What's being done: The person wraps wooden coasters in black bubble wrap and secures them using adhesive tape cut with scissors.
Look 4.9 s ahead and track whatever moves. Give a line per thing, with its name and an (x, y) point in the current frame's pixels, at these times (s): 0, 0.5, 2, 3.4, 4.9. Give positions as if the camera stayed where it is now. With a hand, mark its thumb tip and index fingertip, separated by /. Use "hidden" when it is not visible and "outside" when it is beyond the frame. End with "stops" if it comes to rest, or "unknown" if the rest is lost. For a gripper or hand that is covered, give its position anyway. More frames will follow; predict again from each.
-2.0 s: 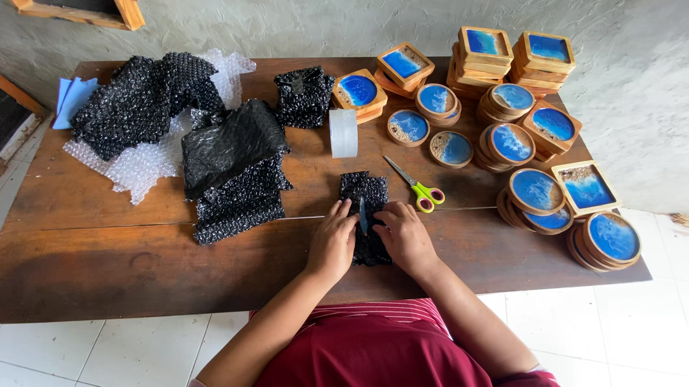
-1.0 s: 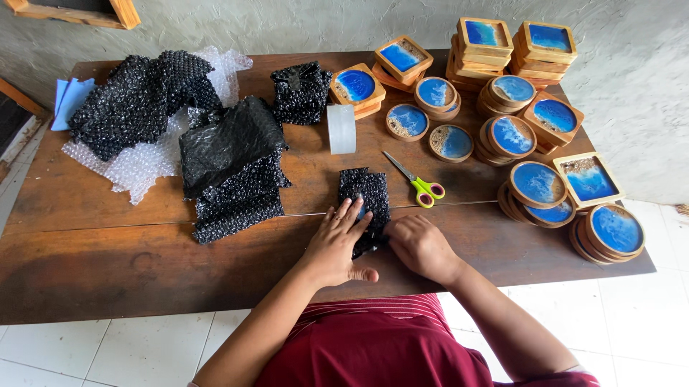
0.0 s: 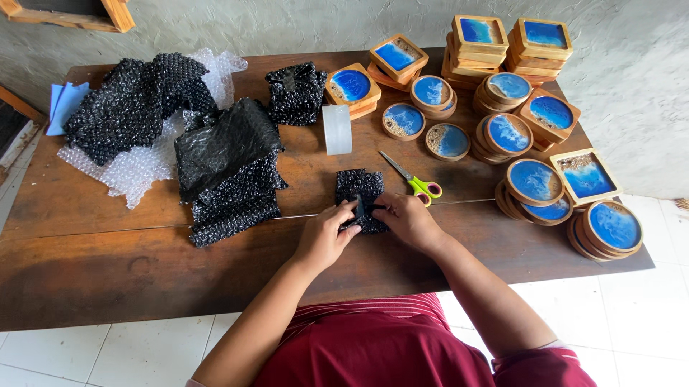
left hand: (359, 228)/(351, 219) (352, 217)/(354, 206) (365, 231)/(361, 224) (367, 230)/(357, 219) (356, 216)/(356, 189)
right hand: (375, 213)/(373, 204) (376, 211)/(377, 203) (351, 186)/(350, 179) (383, 208)/(375, 206) (375, 186)/(369, 162)

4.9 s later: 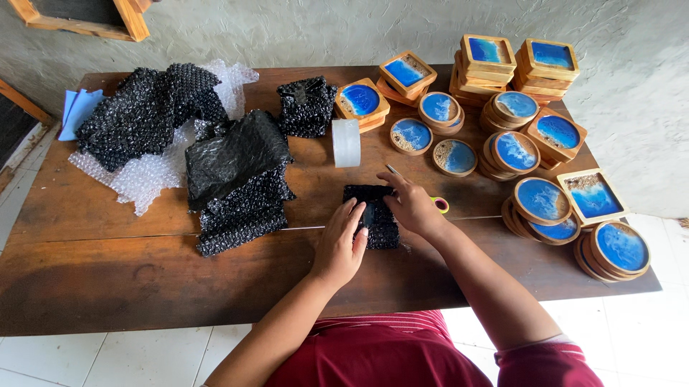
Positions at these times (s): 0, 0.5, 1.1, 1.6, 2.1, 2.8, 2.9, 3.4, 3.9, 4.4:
roll of clear tape: (347, 143) (348, 144) (348, 149) (344, 164) (340, 185) (357, 232) (360, 235) (357, 240) (330, 239) (331, 238)
left hand: (364, 230)/(365, 203) (345, 187)/(347, 180) (343, 143)/(346, 136) (322, 138)/(325, 141) (318, 149)/(325, 154) (352, 199)/(355, 192) (355, 204)/(358, 202) (354, 211)/(353, 218) (319, 206)/(320, 208) (323, 208)/(325, 208)
right hand: (384, 200)/(378, 176) (356, 148)/(361, 143) (353, 169)/(358, 162) (359, 185)/(360, 175) (346, 196)/(345, 164) (358, 183)/(357, 177) (359, 190)/(358, 183) (401, 157)/(399, 160) (423, 214)/(427, 203) (408, 252)/(413, 252)

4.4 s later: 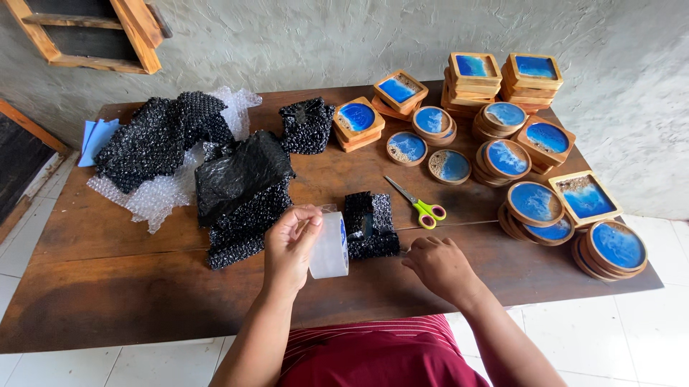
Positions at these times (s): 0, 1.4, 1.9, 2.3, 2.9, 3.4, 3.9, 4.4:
roll of clear tape: (328, 245) (345, 231) (336, 245) (318, 271) (334, 278) (333, 291) stops
green-handled scissors: (419, 205) (418, 202) (410, 227) (380, 256) (382, 254) (386, 250) (323, 277) (322, 260)
left hand: (321, 218)/(323, 218) (339, 200)/(340, 200) (338, 212)/(336, 214) (316, 239)/(320, 244) (329, 243)/(332, 248) (306, 271)/(340, 264) (293, 239)/(336, 252) (298, 262)/(339, 255)
right hand: (406, 259)/(411, 259) (427, 218)/(429, 205) (429, 255)/(420, 223) (407, 278)/(397, 250) (411, 267)/(398, 247) (410, 270)/(396, 250) (340, 284)/(330, 263) (346, 267)/(331, 251)

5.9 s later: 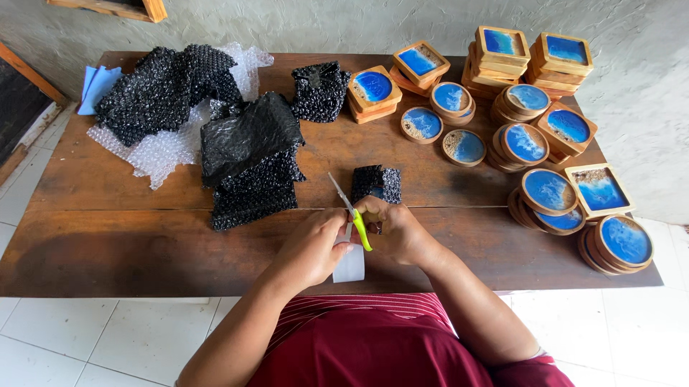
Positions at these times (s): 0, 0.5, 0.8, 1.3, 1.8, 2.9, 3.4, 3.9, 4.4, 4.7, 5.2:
roll of clear tape: (349, 260) (354, 261) (357, 251) (370, 213) (373, 156) (376, 161) (375, 162) (376, 162) (375, 163) (375, 163) (380, 166)
green-handled scissors: (354, 215) (372, 207) (394, 195) (509, 167) (459, 131) (420, 146) (449, 141) (431, 135) (425, 129) (427, 128) (435, 163)
left hand: (347, 246)/(347, 230) (347, 243)/(344, 240) (350, 229)/(342, 223) (357, 186)/(352, 183) (368, 134)/(368, 130) (374, 142)/(376, 142) (372, 139)/(378, 142) (380, 137)/(385, 133) stops
right hand: (350, 244)/(343, 223) (348, 235)/(348, 215) (354, 222)/(357, 198) (387, 186)/(398, 168) (377, 173)/(391, 150) (382, 185)/(389, 165) (432, 180)/(420, 152) (435, 162)/(416, 138) (430, 153)/(411, 131) (430, 151)/(412, 131) (440, 187)/(429, 163)

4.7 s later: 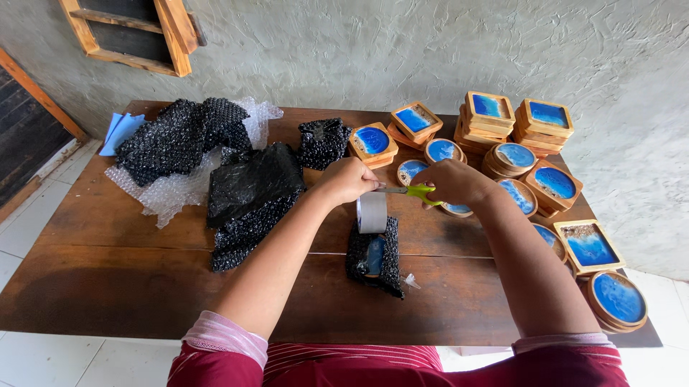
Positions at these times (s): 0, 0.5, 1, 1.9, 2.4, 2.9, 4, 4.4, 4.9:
roll of clear tape: (371, 211) (376, 214) (374, 212) (373, 212) (370, 190) stops
green-handled scissors: (409, 190) (417, 219) (428, 232) (423, 235) stops
strip of clear tape: hidden hidden hidden hidden (358, 218) (368, 220) (375, 231) (402, 220) (391, 224)
left hand: (378, 186)/(380, 183) (377, 189)/(381, 184) (369, 189)/(374, 185) (372, 192)/(376, 189) (355, 221)/(354, 219) (364, 226)/(362, 227) (366, 236)/(357, 232) (349, 247)/(355, 238) (370, 260)/(366, 251)
right hand: (423, 201)/(407, 183) (432, 236)/(423, 213) (432, 249)/(440, 235) (380, 223)/(384, 220) (374, 204)/(378, 198) (369, 222)/(366, 211) (382, 224)/(380, 224) (418, 218)/(406, 229) (406, 226)/(390, 233)

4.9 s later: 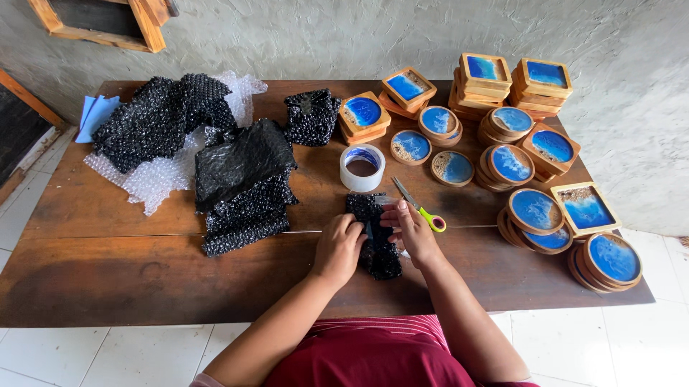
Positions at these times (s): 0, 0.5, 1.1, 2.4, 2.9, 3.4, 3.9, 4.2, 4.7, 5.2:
strip of clear tape: (385, 200) (386, 267) (377, 271) (363, 224) (355, 214) (354, 216) (365, 215) (366, 219) hidden hidden
left hand: (366, 238)/(362, 228) (369, 249)/(350, 240) (371, 255)/(368, 255) (370, 249)/(365, 237) (387, 263)/(385, 232) (385, 263)/(379, 239) stops
right hand: (401, 201)/(385, 209) (405, 261)/(381, 250) (393, 271)/(380, 247) (373, 215)/(365, 206) (366, 202)/(370, 213) (366, 204)/(366, 212) (364, 210)/(362, 211) (369, 215)/(366, 217) (375, 219)/(368, 220) (384, 221)/(372, 220)

